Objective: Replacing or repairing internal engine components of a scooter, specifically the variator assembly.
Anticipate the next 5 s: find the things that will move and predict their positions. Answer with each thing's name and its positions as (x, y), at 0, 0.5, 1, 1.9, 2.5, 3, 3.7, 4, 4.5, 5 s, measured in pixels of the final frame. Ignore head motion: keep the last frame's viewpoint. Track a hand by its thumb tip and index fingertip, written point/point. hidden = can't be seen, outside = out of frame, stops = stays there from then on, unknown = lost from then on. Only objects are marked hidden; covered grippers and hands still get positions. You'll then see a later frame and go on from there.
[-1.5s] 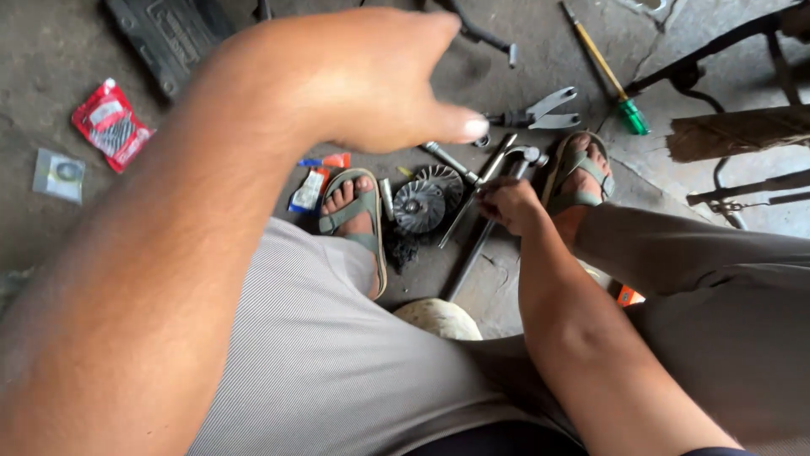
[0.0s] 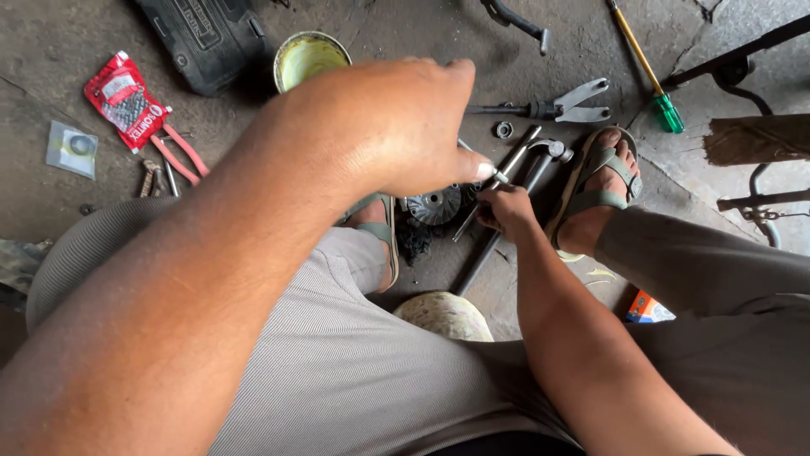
finned metal variator pulley disc: (433, 200) (433, 200) (443, 203) outside outside outside outside outside outside outside
left hand: (475, 167)/(436, 102) (478, 168)/(435, 112) (488, 171)/(462, 96) outside outside outside outside outside outside outside
right hand: (480, 191)/(482, 194) (482, 198)/(490, 197) (442, 203)/(458, 224) outside outside outside outside outside outside outside

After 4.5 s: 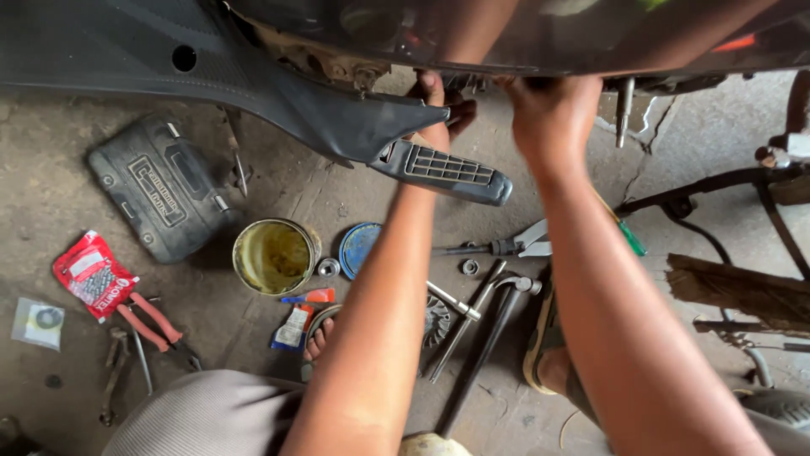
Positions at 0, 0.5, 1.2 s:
left hand: (429, 69)/(453, 78) (426, 64)/(451, 78) (412, 65)/(447, 85)
right hand: (496, 64)/(511, 58) (492, 70)/(513, 50) (504, 66)/(527, 33)

